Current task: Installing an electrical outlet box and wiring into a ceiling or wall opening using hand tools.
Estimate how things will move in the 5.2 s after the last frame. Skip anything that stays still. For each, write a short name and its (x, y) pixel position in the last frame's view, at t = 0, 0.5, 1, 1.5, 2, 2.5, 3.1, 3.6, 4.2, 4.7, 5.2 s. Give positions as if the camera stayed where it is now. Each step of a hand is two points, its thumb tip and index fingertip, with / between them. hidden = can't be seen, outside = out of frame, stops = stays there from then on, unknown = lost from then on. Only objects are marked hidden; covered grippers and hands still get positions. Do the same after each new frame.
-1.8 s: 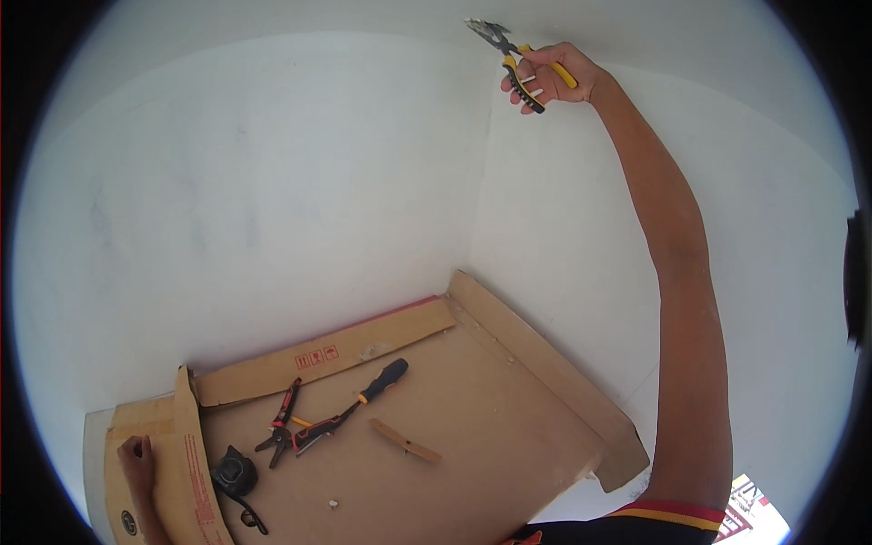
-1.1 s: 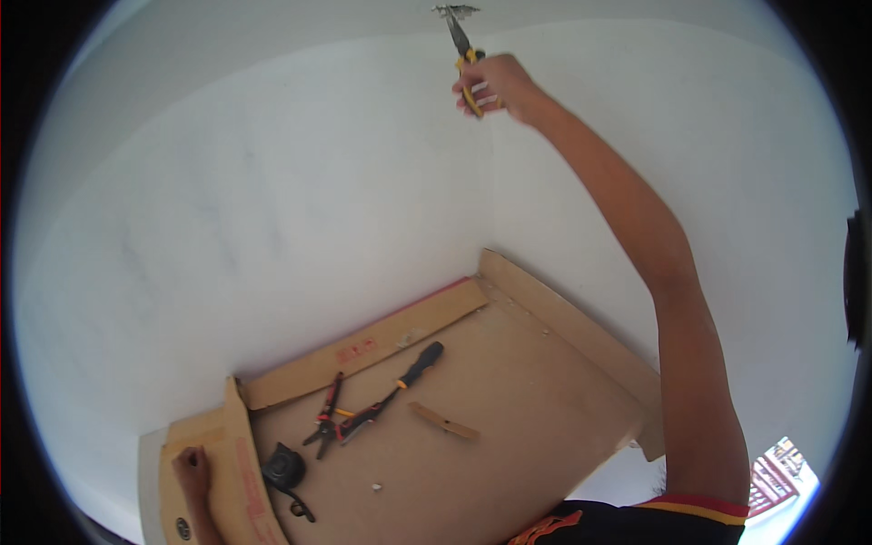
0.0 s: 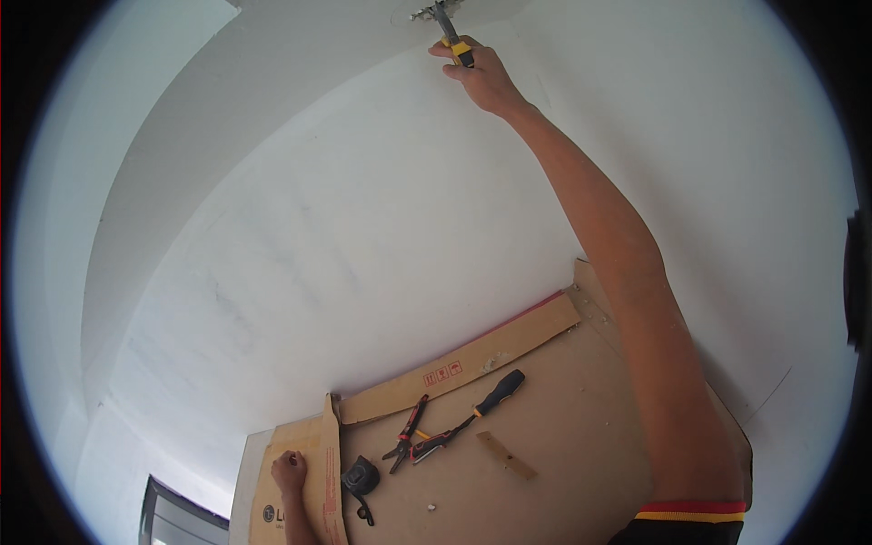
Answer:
yellow and black needle-nose pliers: (455, 42) (455, 40) (457, 39) (469, 44) (461, 35) (480, 46) (477, 41) (487, 62) (513, 293) (534, 319) (565, 264)
right hand: (445, 69)/(431, 52) (455, 69)/(431, 65) (449, 62)/(426, 58) (467, 71)/(449, 56) (460, 64)/(442, 50) (479, 82)/(457, 79) (466, 72)/(444, 64) (490, 85)/(483, 93) (508, 315)/(523, 306) (524, 344)/(549, 319) (549, 292)/(566, 273)

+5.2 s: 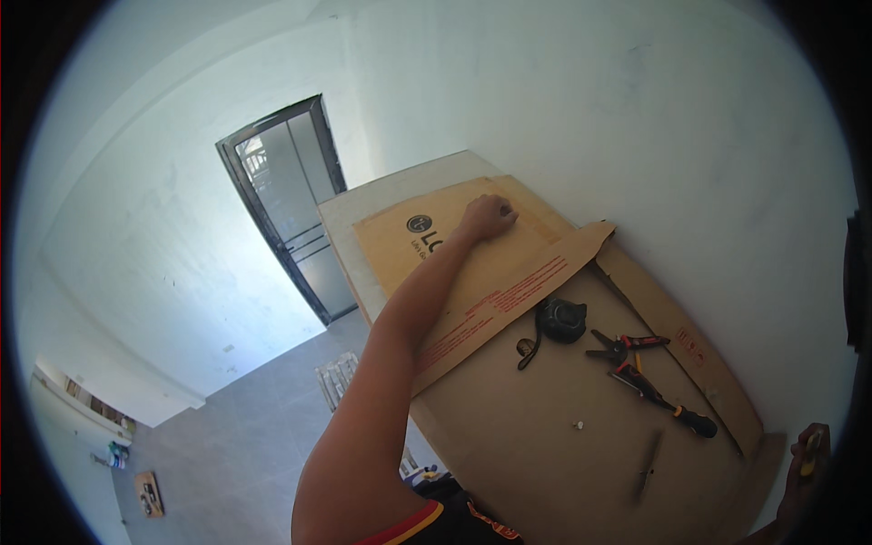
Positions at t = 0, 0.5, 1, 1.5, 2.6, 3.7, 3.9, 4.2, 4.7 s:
left hand: (515, 216)/(507, 214) (490, 216)/(480, 217) (507, 211)/(501, 210) stops
right hand: (797, 448)/(800, 450) (813, 401)/(823, 403) unknown

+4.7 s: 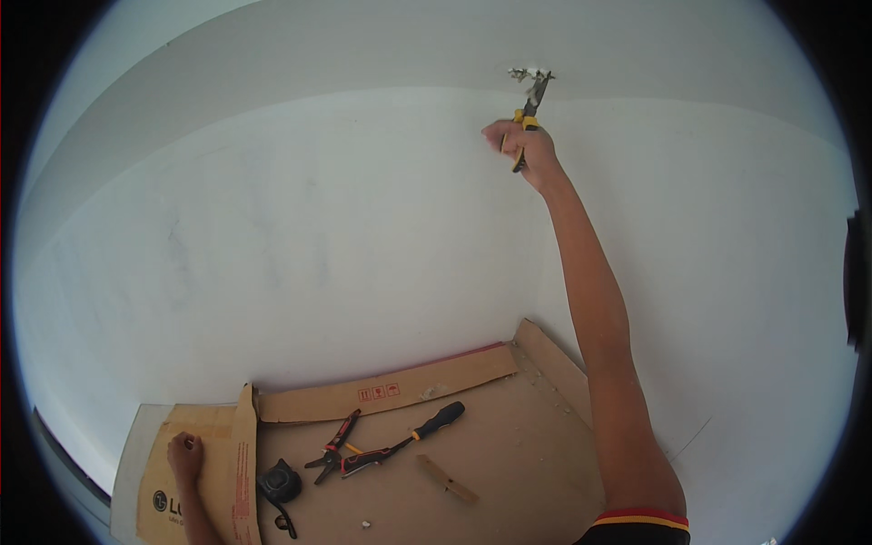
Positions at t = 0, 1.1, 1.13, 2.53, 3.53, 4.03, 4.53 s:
yellow and black needle-nose pliers: (527, 117) (547, 133) (545, 139) (546, 158) (501, 422) stops
left hand: (196, 438)/(193, 441) (199, 443)/(195, 446) (198, 442)/(195, 446) (196, 440)/(192, 446) (191, 439)/(188, 446) (445, 257)/(437, 245) (522, 69)/(524, 72)
right hand: (507, 141)/(495, 134) (536, 161)/(520, 157) (536, 167)/(520, 164) (544, 180)/(551, 187) (476, 404)/(472, 381) (498, 411)/(476, 379) (522, 406)/(497, 368)

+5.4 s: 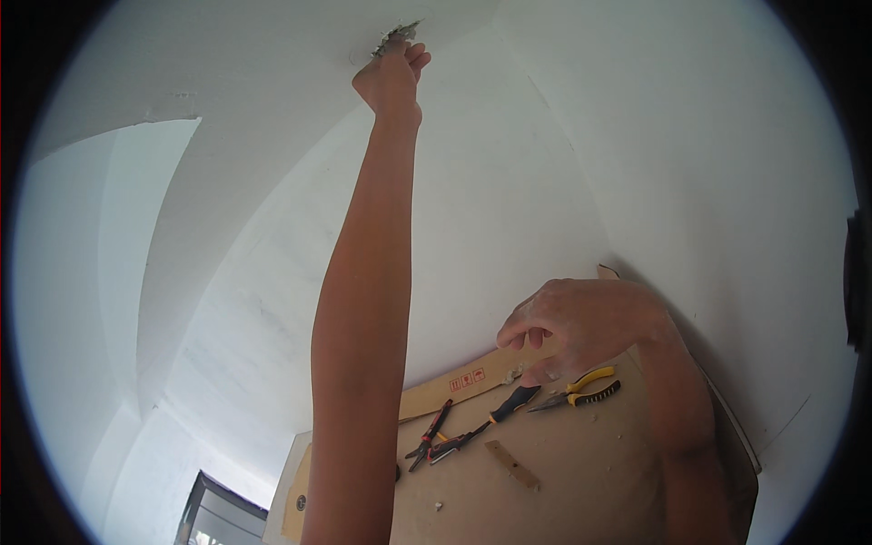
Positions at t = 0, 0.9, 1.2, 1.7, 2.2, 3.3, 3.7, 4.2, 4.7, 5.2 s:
left hand: (403, 33)/(409, 41) (400, 30)/(419, 32) (431, 49)/(437, 51) (390, 53)/(395, 43) (457, 106)/(482, 114) (463, 318)/(458, 299) (454, 327)/(452, 316) (372, 433)/(369, 416) outside outside
right hand: (530, 385)/(518, 340) (531, 379)/(521, 333) (531, 375)/(522, 330) (540, 371)/(530, 328) (529, 266)/(496, 272) unknown

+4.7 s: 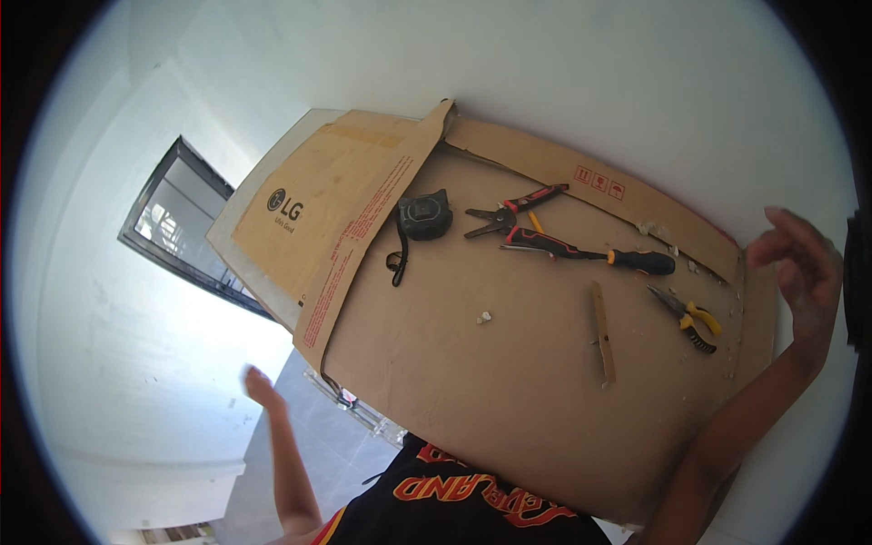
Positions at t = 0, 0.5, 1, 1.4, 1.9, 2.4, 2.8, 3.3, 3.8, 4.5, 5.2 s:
yellow and black combination pliers: hidden hidden hidden (419, 436) (375, 448) (234, 440) (421, 229) (759, 95) hidden hidden hidden
short yellow pencil: (535, 222) (535, 222) (545, 226) (552, 228) (560, 231) (578, 224) stops
left hand: (255, 369)/(258, 363) (426, 450)/(431, 419) (424, 448)/(429, 433) (426, 458)/(423, 443) (392, 459)/(373, 454) (237, 484)/(256, 424) (358, 211)/(417, 193) (782, 148)/(752, 88) unknown
right hand: (781, 275)/(767, 209) (666, 240)/(663, 215) (564, 226)/(566, 223) (546, 233)/(554, 218) (555, 221)/(561, 209) (473, 378)/(494, 310) (467, 372)/(466, 271) (733, 141)/(727, 154) (792, 145)/(789, 162) unknown

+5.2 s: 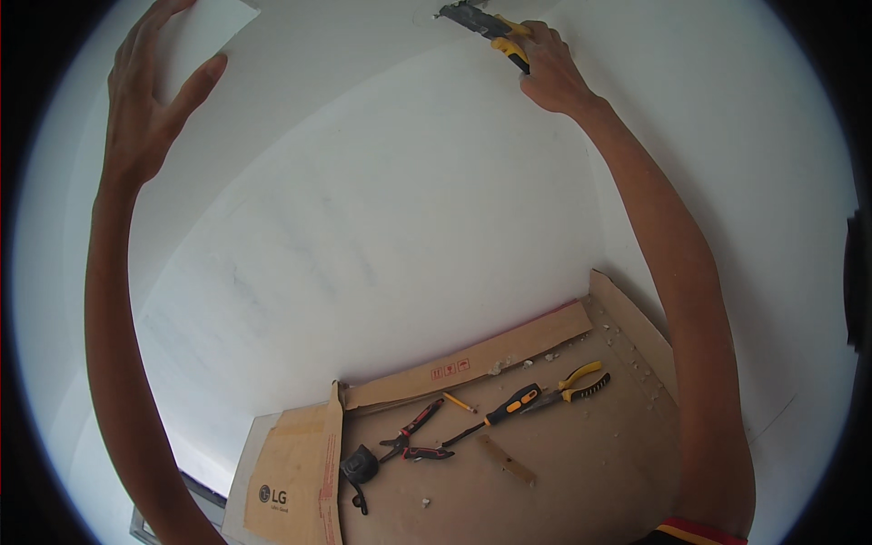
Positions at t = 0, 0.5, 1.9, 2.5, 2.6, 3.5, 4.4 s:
left hand: (211, 66)/(176, 7) (212, 67)/(182, 4) (224, 61)/(182, 3) (218, 60)/(178, 9) (231, 58)/(184, 1) (215, 63)/(173, 15) (222, 61)/(193, 2)
right hand: (538, 70)/(511, 36) (526, 66)/(505, 33) (544, 71)/(528, 36) (547, 70)/(526, 32) (544, 72)/(523, 34) (541, 62)/(523, 29) (544, 62)/(533, 28)

